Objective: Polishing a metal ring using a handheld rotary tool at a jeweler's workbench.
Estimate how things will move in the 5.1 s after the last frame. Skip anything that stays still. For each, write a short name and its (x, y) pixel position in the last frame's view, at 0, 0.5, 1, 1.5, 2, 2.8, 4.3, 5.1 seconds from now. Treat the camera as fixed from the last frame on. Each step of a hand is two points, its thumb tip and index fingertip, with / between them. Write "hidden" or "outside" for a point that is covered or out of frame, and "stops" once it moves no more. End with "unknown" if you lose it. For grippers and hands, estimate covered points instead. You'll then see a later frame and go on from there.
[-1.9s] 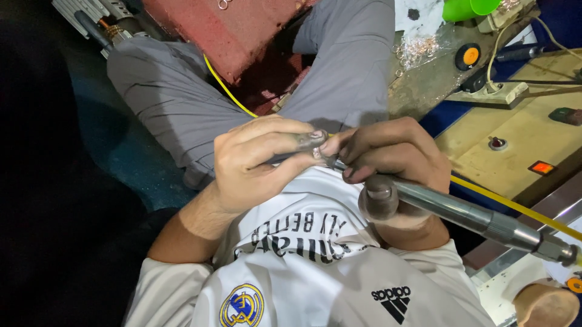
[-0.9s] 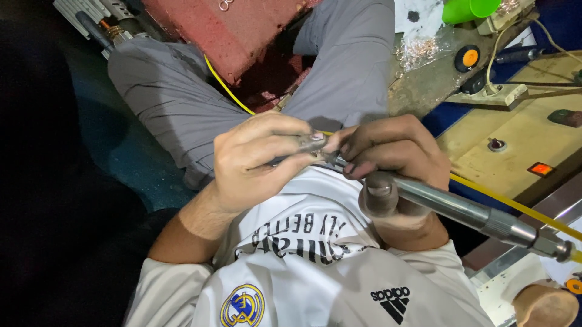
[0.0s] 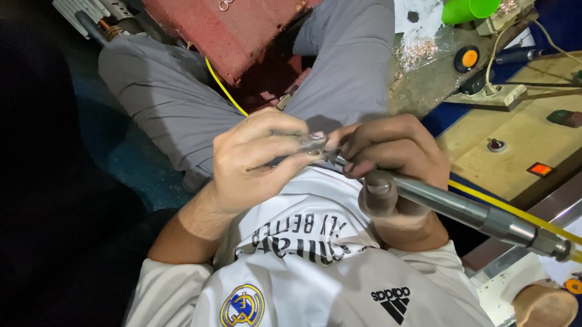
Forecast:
small metal ring: (316, 153) (317, 152) (317, 151) (316, 151) (317, 151) (317, 151) (311, 138) (316, 147)
steel rotary tool handpiece: (447, 203) (449, 200) (450, 200) (452, 203) (449, 205) (450, 205) (442, 198) (462, 219)
left hand: (320, 153)/(312, 150) (322, 154)/(311, 150) (321, 153)/(311, 150) (322, 155)/(316, 148) (321, 154)/(313, 145) (327, 159)/(315, 142) (319, 159)/(312, 124) (322, 157)/(317, 136)
right hand: (381, 177)/(353, 169) (384, 175)/(356, 164) (384, 177)/(357, 164) (383, 179)/(356, 168) (383, 178)/(354, 171) (383, 180)/(353, 173) (416, 161)/(422, 141) (389, 192)/(369, 175)

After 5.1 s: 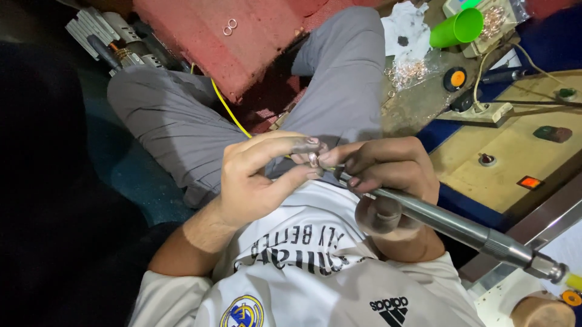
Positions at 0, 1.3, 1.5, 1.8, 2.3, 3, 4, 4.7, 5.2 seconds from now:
steel rotary tool handpiece: (446, 223) (437, 211) (437, 211) (437, 210) (433, 210) stops
right hand: (379, 198)/(362, 184) (381, 191)/(353, 176) (384, 192)/(354, 179) (385, 193)/(354, 177) (380, 191)/(353, 179) (384, 190)/(352, 175) (379, 191)/(351, 173) (375, 187)/(348, 176) (377, 189)/(349, 179)

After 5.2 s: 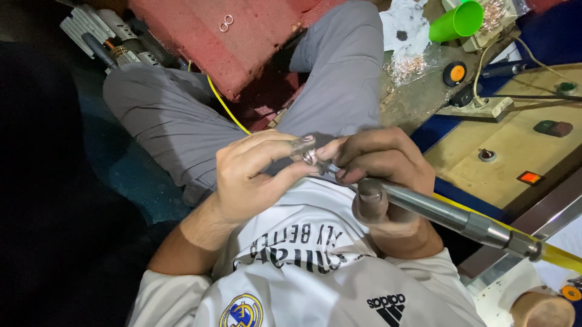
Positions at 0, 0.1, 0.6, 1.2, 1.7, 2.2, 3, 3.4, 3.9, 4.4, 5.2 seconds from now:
left hand: (319, 168)/(304, 150) (319, 167)/(303, 149) (318, 169)/(303, 150) (320, 168)/(305, 151) (316, 164)/(309, 153) (316, 164)/(306, 154) (317, 163)/(304, 156) (315, 163)/(309, 158) (314, 162)/(311, 162) (315, 164)/(304, 161) (318, 163)/(311, 155)

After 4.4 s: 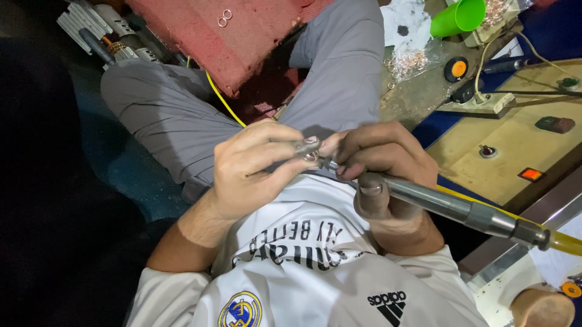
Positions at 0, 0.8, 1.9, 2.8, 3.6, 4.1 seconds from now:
left hand: (315, 160)/(303, 158) (318, 160)/(311, 152) (319, 161)/(310, 149) stops

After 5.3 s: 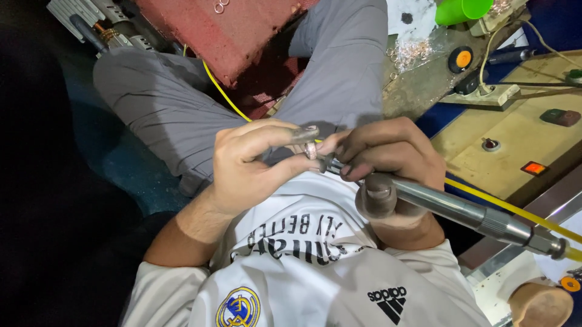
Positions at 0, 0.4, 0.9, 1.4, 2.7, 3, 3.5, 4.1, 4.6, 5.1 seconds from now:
steel rotary tool handpiece: (442, 204) (442, 206) (441, 202) (442, 199) (435, 184) (462, 188) (451, 204) (449, 207) (448, 210) (445, 206)
left hand: (322, 166)/(309, 138) (321, 166)/(306, 139) (320, 163)/(306, 140) (320, 161)/(305, 140) (316, 158)/(314, 130) (319, 157)/(317, 129) (323, 162)/(311, 136) (324, 164)/(310, 140) stops
right hand: (381, 184)/(350, 173) (380, 185)/(348, 177) (380, 180)/(349, 173) (379, 176)/(348, 170) (390, 165)/(389, 144) (388, 194)/(379, 152) (382, 181)/(363, 166) (385, 189)/(360, 169) (381, 188)/(361, 172) (377, 182)/(357, 169)

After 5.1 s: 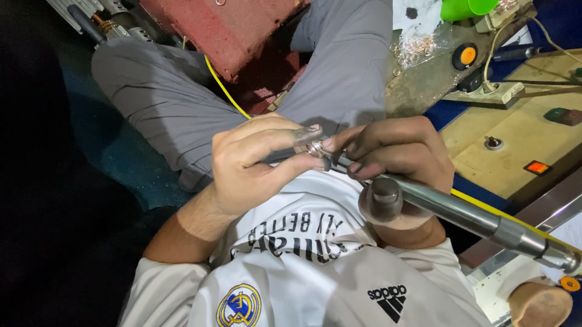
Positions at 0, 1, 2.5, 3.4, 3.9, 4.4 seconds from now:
steel rotary tool handpiece: (451, 209) (454, 204) (455, 202) (454, 201) (453, 190) (454, 191)
right hand: (383, 183)/(361, 169) (398, 187)/(366, 169) (396, 187)/(364, 168) (399, 187)/(367, 173) (395, 179)/(366, 168) (396, 171)/(369, 166)

